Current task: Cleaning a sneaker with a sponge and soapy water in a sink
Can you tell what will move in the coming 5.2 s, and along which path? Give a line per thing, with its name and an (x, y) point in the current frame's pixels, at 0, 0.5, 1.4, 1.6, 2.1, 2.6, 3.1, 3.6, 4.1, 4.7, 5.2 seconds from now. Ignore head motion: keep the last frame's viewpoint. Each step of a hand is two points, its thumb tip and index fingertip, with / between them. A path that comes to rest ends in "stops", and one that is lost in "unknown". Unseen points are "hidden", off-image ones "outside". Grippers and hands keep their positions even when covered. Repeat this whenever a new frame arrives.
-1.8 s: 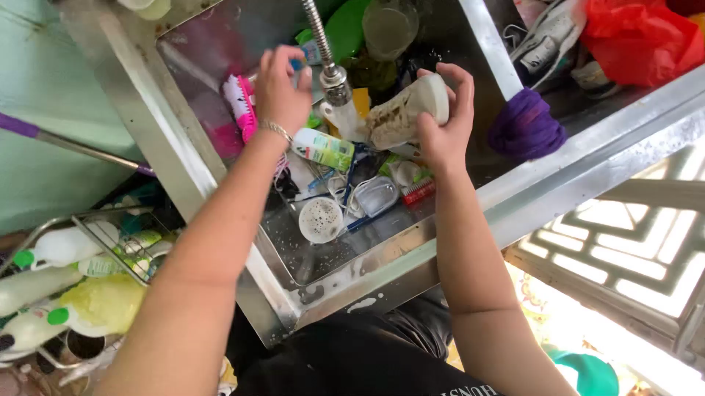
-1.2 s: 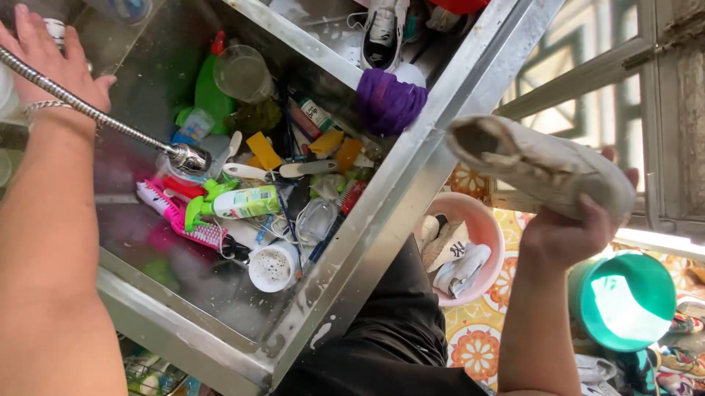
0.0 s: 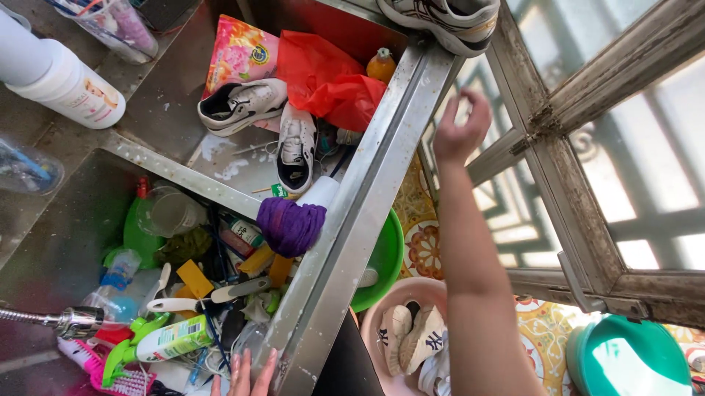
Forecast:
white running shoe with black stripes: (443, 20) (404, 37) outside outside outside outside outside outside outside outside outside
yellow scrub brush: (257, 261) (257, 261) (257, 261) (257, 261) (257, 261) (250, 270) (222, 307) (178, 367) outside outside outside
left hand: (276, 384)/(275, 350) outside/(283, 348) outside outside outside outside outside outside outside outside outside
right hand: (455, 98)/(460, 90) (400, 70)/(420, 75) outside outside outside (257, 276)/(228, 238) outside outside outside outside outside

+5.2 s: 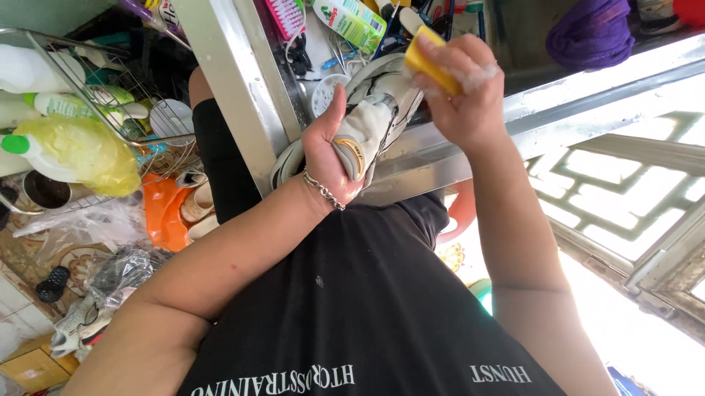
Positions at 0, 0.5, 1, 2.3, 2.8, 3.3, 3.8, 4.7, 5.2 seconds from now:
white running shoe with black stripes: (366, 119) (365, 122) (367, 121) (386, 122) (383, 117) (383, 105) (374, 107) (365, 100) (365, 103)
yellow scrub brush: (433, 62) (422, 72) (415, 112) (438, 138) (417, 144) (429, 128) (440, 109) (380, 150) (420, 114)
left hand: (340, 88)/(384, 88) (339, 92)/(384, 93) (345, 88)/(397, 89) (359, 84)/(428, 98) (358, 106)/(409, 108) (300, 80)/(397, 72) (285, 67)/(395, 62) (260, 63)/(370, 69) (358, 138)/(363, 108)
right hand: (421, 70)/(427, 42) (408, 80)/(415, 54) (405, 128)/(405, 102) (413, 144)/(423, 136) (387, 157)/(393, 134) (404, 140)/(418, 113) (422, 115)/(440, 108) (358, 161)/(368, 139) (402, 126)/(416, 96)

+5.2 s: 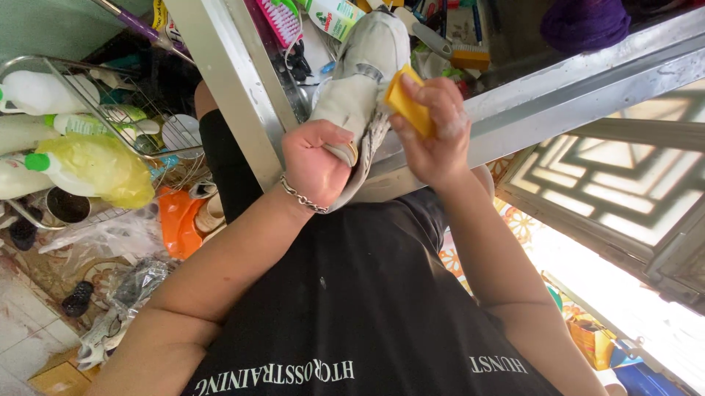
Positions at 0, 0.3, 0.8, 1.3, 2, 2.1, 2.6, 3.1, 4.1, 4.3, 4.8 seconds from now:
white running shoe with black stripes: (357, 97) (372, 104) (372, 105) (377, 113) (384, 93) (371, 117) (293, 101) (282, 104) (354, 139) (350, 141) (336, 135)
yellow scrub brush: (409, 101) (417, 100) (413, 90) (396, 107) (357, 147) (382, 96) (386, 43) (377, 74) (351, 156) (378, 114) (344, 140)
left hand: (353, 132)/(356, 102) (347, 125)/(372, 89) (343, 112)/(380, 90) (370, 182)/(391, 126) (372, 182)/(399, 112) (374, 181)/(396, 112) (284, 124)/(276, 68) (295, 163)/(292, 161) (326, 121)/(335, 129) (326, 122)/(338, 129) (335, 220)/(302, 127)
right hand: (395, 117)/(407, 87) (402, 121)/(405, 85) (403, 105)/(413, 81) (382, 134)/(383, 105) (346, 176)/(344, 148) (368, 123)/(368, 90) (374, 49)/(384, 23) (338, 116)/(343, 106) (350, 122)/(351, 132) (394, 80)/(395, 95) (346, 110)/(357, 127)

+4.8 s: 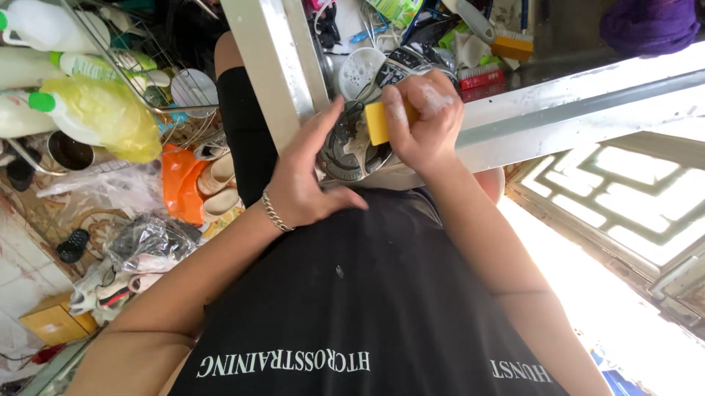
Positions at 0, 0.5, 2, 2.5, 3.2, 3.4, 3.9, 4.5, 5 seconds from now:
white running shoe with black stripes: (377, 114) (383, 112) (380, 113) (403, 95) (404, 93) (401, 91) (400, 93) (398, 92) (398, 86)
yellow scrub brush: (382, 121) (393, 92) (378, 96) (393, 129) (391, 127) (375, 123) (385, 131) (403, 109) (383, 108)
left hand: (365, 206)/(339, 100) (376, 161)/(360, 92) (377, 150)/(364, 85) (382, 159)/(364, 87) (386, 158)/(360, 91) (375, 146)/(358, 84) (379, 152)/(360, 86) (386, 152)/(360, 92) (387, 146)/(360, 93)
right hand: (391, 88)/(398, 108) (411, 50)/(429, 86) (411, 65)/(405, 73) (383, 134)/(387, 95) (386, 127)/(386, 100) (378, 118)/(378, 99) (383, 133)/(388, 109) (396, 109)/(411, 76) (391, 109)/(391, 83)

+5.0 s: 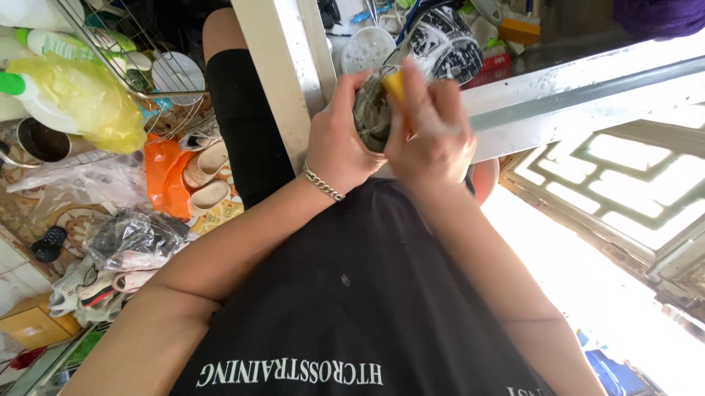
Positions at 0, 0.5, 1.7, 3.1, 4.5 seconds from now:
white running shoe with black stripes: (412, 68) (413, 79) (416, 74) (418, 85) (415, 92)
yellow scrub brush: (397, 92) (394, 120) (399, 95) (424, 135) (449, 113)
left hand: (399, 133)/(371, 75) (400, 142)/(371, 85) (399, 145)/(371, 92) (409, 144)/(381, 109) (394, 139)/(381, 78)
right hand: (403, 93)/(408, 64) (398, 120)/(402, 97) (394, 117)/(380, 120) (421, 145)/(432, 94) (426, 117)/(471, 59)

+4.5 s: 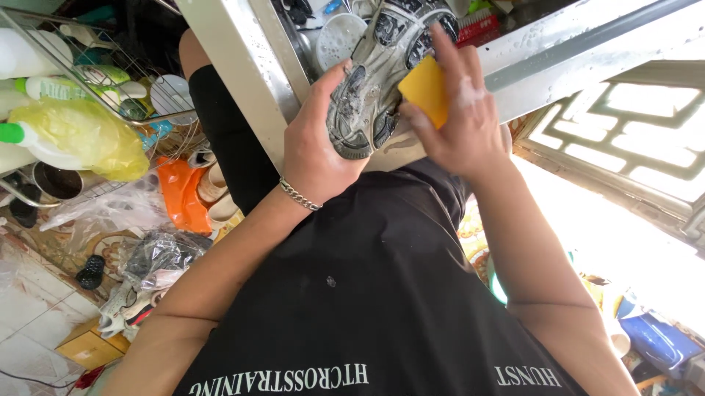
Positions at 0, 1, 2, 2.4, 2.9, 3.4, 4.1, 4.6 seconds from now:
white running shoe with black stripes: (386, 75) (383, 72) (377, 86) (387, 63) (382, 59) (374, 78) (364, 115) (392, 55)
yellow scrub brush: (425, 91) (354, 140) (392, 51) (336, 136) (340, 100) (449, 10) (375, 52) outside
left hand: (374, 128)/(345, 66) (371, 134)/(340, 69) (377, 137)/(339, 70) (361, 132)/(344, 71) (373, 143)/(339, 80) (367, 146)/(335, 74) (352, 161)/(331, 105) (362, 160)/(331, 96)
right hand: (403, 100)/(439, 29) (358, 166)/(339, 137) (382, 77)/(375, 45) (336, 163)/(321, 138) (349, 119)/(353, 93) (435, 25)/(447, 6) (362, 74)/(365, 38) outside

